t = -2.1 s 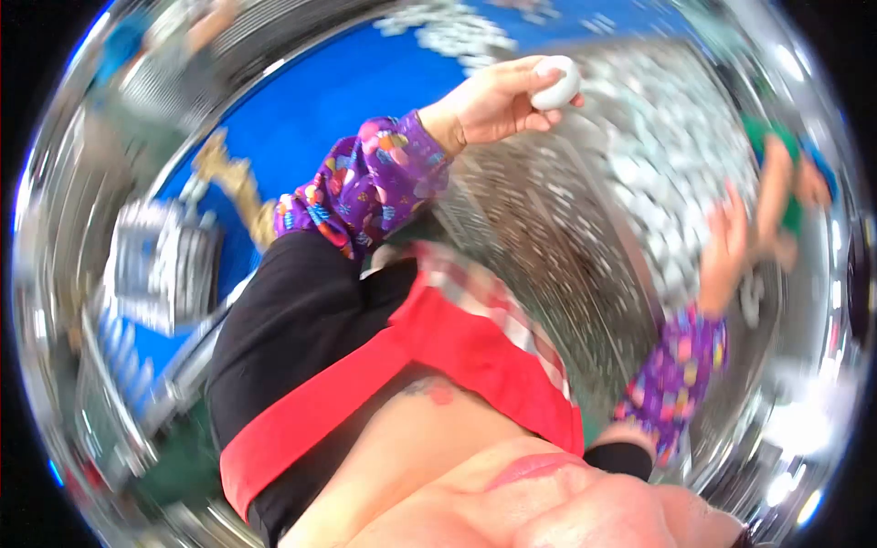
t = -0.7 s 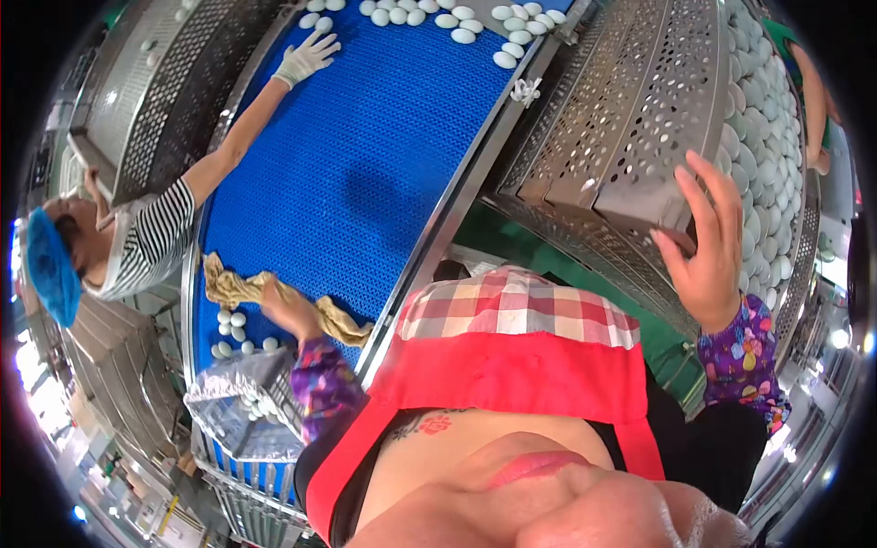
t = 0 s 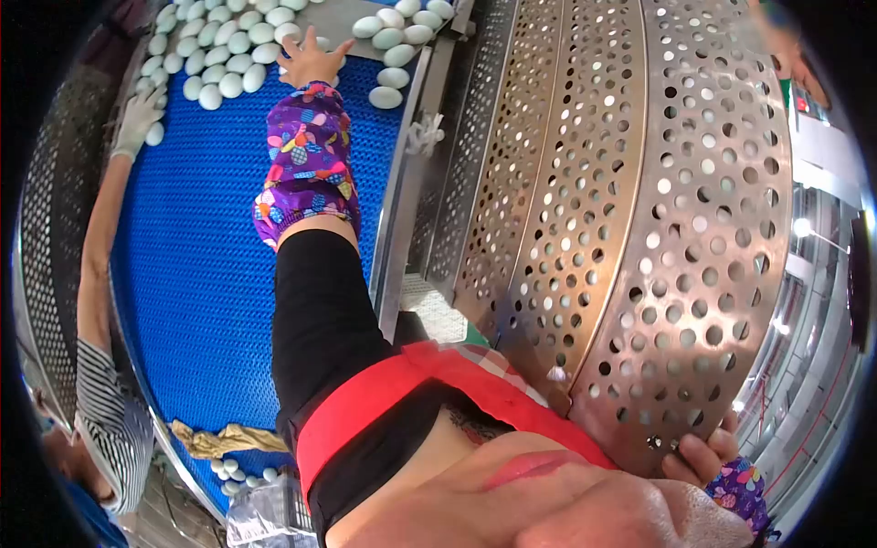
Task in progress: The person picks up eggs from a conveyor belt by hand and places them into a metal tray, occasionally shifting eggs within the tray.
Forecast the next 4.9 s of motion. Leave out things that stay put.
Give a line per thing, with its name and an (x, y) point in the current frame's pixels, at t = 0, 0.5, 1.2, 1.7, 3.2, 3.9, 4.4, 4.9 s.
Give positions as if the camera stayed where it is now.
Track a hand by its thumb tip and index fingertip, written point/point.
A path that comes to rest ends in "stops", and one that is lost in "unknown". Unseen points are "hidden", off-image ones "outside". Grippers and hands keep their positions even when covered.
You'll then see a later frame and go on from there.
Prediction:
handful of pale eggs: (312, 52) (327, 121) (344, 196) (325, 216) hidden hidden hidden hidden
left hand: (354, 41)/(315, 27) (360, 136)/(348, 115) (366, 214)/(351, 189) (335, 203)/(323, 199) (716, 327)/(721, 310) (723, 328)/(725, 319) outside (241, 306)/(212, 299)
right hand: (651, 467)/(653, 473) (651, 455)/(655, 468) (642, 461)/(675, 457) (643, 475)/(688, 474) (764, 266)/(767, 255) (719, 263)/(708, 255) (768, 294)/(767, 276) unknown

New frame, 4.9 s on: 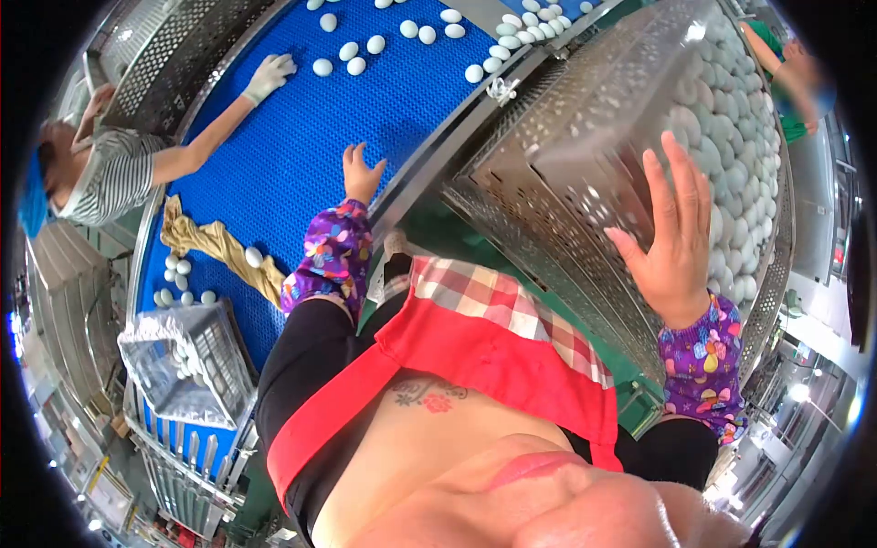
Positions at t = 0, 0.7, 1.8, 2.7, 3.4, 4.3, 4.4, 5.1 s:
handful of pale eggs: hidden (366, 37) (404, 109) (753, 188) hidden hidden hidden hidden
left hand: (383, 161)/(362, 143) (389, 37)/(368, 31) (420, 121)/(411, 107) (783, 204)/(765, 150) (692, 277)/(697, 258) (688, 254)/(694, 245) (731, 317)/(741, 314) (327, 140)/(308, 122)
right hand: (631, 227)/(650, 158) (650, 240)/(676, 200) (642, 231)/(661, 159) (785, 283)/(801, 279) (766, 277)/(772, 285) (752, 260)/(761, 264) (755, 264)/(762, 266) (548, 27)/outside

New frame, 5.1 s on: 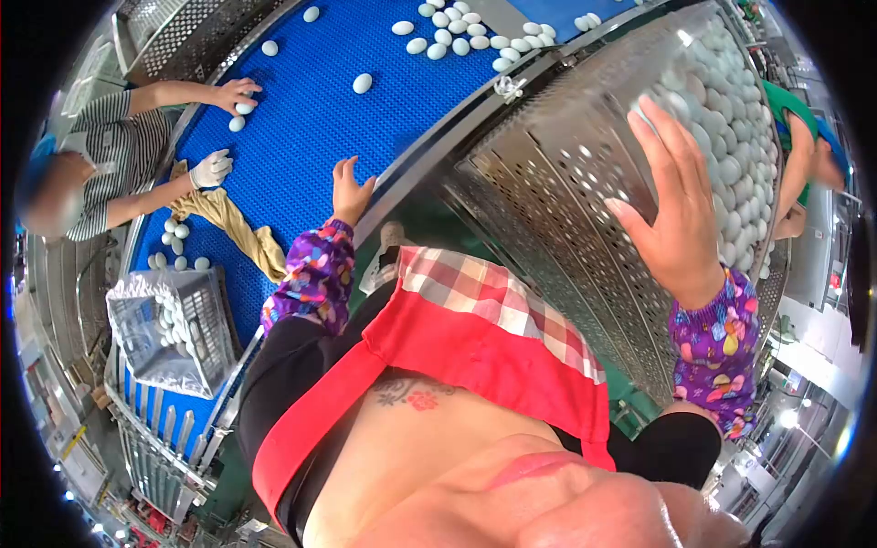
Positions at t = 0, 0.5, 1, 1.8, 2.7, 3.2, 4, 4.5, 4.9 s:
handful of pale eggs: hidden hidden (452, 53) (459, 112) (760, 337) (727, 316) hidden hidden hidden
left hand: (373, 179)/(355, 158) (415, 91)/(398, 62) (452, 75)/(463, 52) (463, 88)/(467, 96) (758, 342)/(767, 334) (720, 329)/(723, 310) (710, 258)/(702, 265) (718, 298)/(715, 297) (724, 333)/(719, 329)
right hand: (624, 193)/(635, 116) (604, 178)/(603, 117) (609, 171)/(600, 131) (693, 271)/(705, 249) (757, 366)/(754, 368) (761, 372)/(761, 374) (762, 370)/(761, 372) (762, 362)/(762, 365) (761, 364)/(761, 365)

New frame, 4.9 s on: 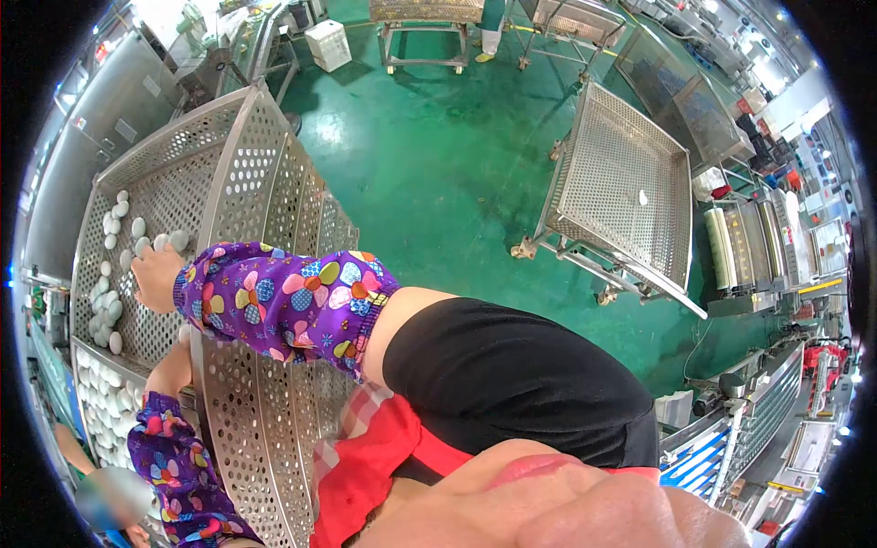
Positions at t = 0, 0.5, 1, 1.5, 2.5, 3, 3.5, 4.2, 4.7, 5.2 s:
handful of pale eggs: hidden hidden hidden hidden (334, 523) outside hidden hidden hidden hidden
left hand: (193, 354)/(196, 338) (151, 458)/(135, 427) outside (363, 541)/outside (332, 511)/(331, 523) outside unknown
right hand: (142, 296)/(143, 272) (143, 294)/(146, 271) (165, 498)/(150, 498) outside outside outside (72, 341)/(51, 299) (149, 95)/(175, 48) (146, 97)/(168, 57) (145, 99)/(166, 60)

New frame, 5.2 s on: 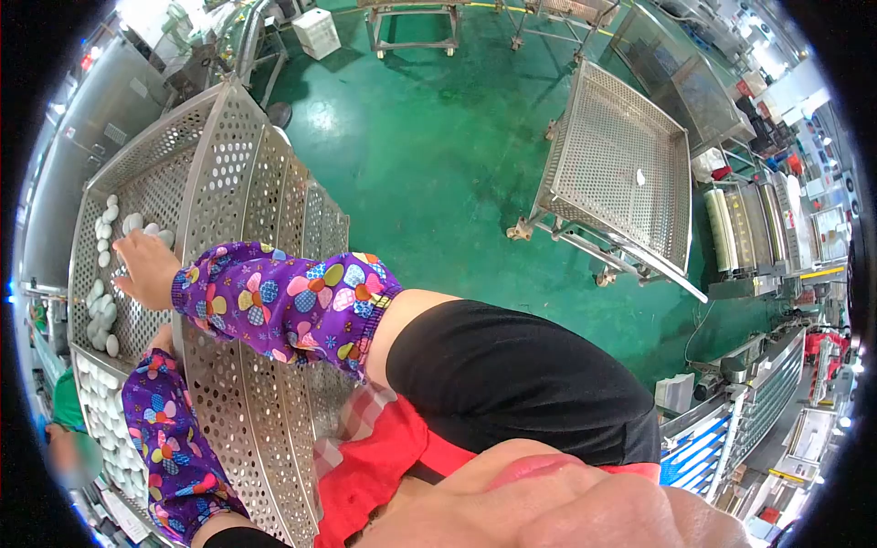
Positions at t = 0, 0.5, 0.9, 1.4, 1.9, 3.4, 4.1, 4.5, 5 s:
handful of pale eggs: hidden hidden hidden hidden outside (430, 532) outside (71, 305) hidden

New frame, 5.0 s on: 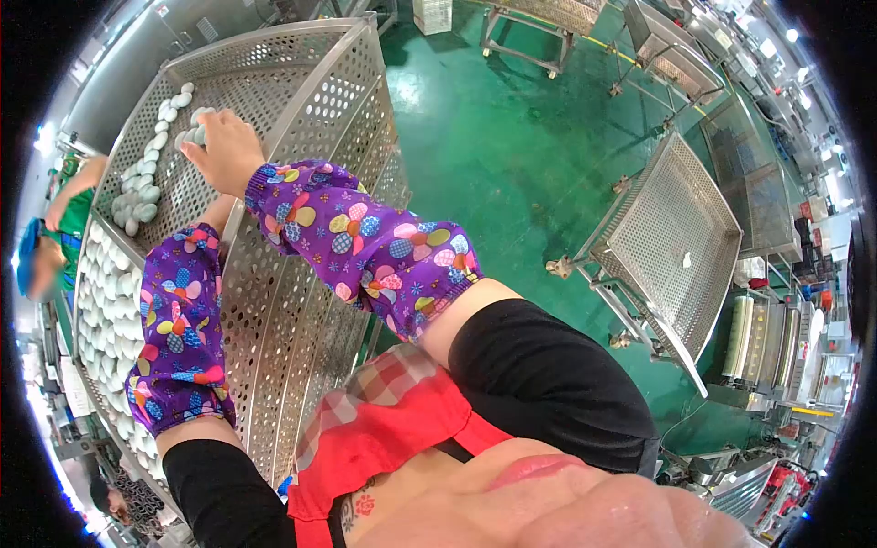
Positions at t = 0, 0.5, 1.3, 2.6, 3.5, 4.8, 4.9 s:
left hand: (253, 191)/(251, 182) (251, 200)/(250, 194) (202, 277)/(200, 275) (338, 508)/(329, 529) (289, 503)/(287, 510) unknown
right hand: (187, 150)/(205, 120) (184, 155)/(202, 127) (227, 229)/(230, 208) (203, 547)/(156, 517) (210, 537)/(160, 500) (82, 349)/(61, 328) (111, 191)/(109, 152)

